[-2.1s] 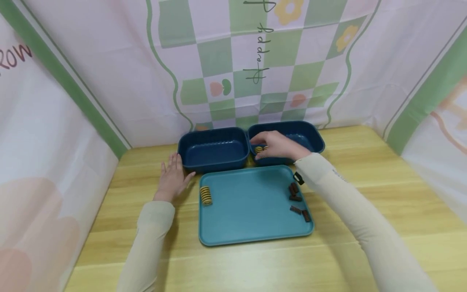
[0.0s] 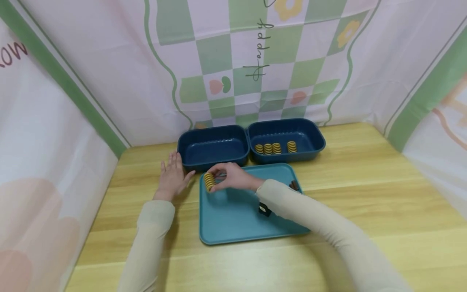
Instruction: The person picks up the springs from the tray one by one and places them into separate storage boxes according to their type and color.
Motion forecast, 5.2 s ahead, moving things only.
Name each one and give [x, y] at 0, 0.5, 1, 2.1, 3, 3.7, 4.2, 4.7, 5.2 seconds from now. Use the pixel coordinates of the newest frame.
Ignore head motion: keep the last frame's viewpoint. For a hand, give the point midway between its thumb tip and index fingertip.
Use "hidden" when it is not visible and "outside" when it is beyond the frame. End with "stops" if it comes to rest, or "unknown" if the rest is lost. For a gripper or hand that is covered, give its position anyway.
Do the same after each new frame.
yellow coil spring: [209, 182] [214, 174] [218, 171] [245, 155] [262, 143] [275, 136] [284, 138] [285, 144] [283, 147]
right hand: [218, 183] [225, 173] [229, 171] [255, 156] [272, 143] [285, 135] [292, 138] [294, 144] [292, 147]

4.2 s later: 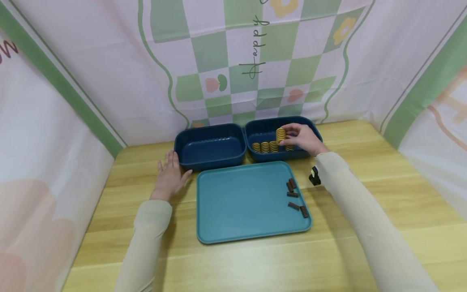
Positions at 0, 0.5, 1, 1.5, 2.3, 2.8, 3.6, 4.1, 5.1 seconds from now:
yellow coil spring: [281, 136] [282, 143] stops
right hand: [289, 136] [291, 142] [289, 145] [288, 144] [319, 128] [319, 131] stops

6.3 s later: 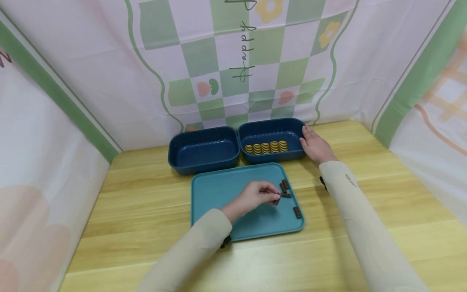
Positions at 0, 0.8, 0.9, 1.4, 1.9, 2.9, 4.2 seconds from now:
small brown spring: [276, 200] [270, 190] [270, 190] [266, 187] [256, 179] [204, 152] hidden
left hand: [289, 196] [282, 186] [281, 186] [277, 184] [266, 176] [217, 149] [206, 153]

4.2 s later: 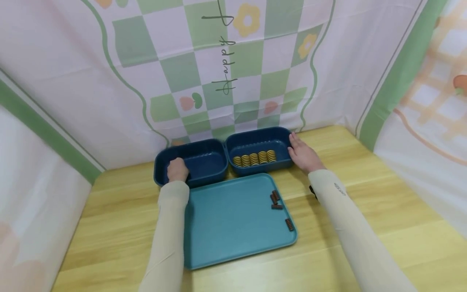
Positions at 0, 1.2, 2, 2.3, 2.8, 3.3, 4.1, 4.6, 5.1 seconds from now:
small brown spring: [277, 207] [277, 207] hidden hidden hidden [279, 211] [265, 200] [256, 194] [247, 186]
left hand: [194, 168] [289, 205] [291, 202] [292, 204] [289, 209] [289, 210] [278, 194] [268, 188] [258, 181]

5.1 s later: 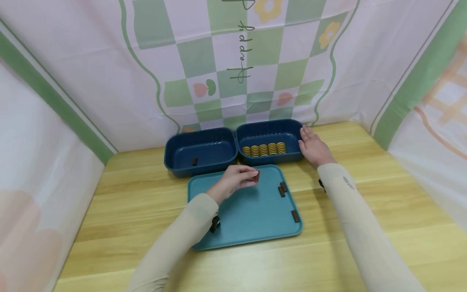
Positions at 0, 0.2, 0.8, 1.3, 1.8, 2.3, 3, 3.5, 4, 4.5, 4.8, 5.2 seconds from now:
small brown spring: [256, 176] [250, 172] [226, 156] [192, 154] hidden hidden hidden [191, 164] stops
left hand: [267, 172] [261, 169] [236, 152] [204, 150] [195, 158] [199, 156] [196, 156] [252, 160] [291, 195] [291, 192] [290, 192] [296, 186]

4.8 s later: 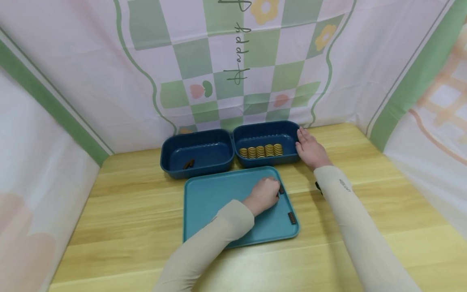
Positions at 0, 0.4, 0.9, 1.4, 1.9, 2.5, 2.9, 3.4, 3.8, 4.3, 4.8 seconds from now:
small brown spring: [278, 194] [280, 186] [268, 170] [259, 166] [239, 154] [209, 149] [198, 158] [199, 159] [198, 161] stops
left hand: [287, 194] [293, 188] [278, 171] [269, 166] [249, 154] [222, 149] [210, 163] [209, 164] [209, 163] [214, 150] [273, 172]

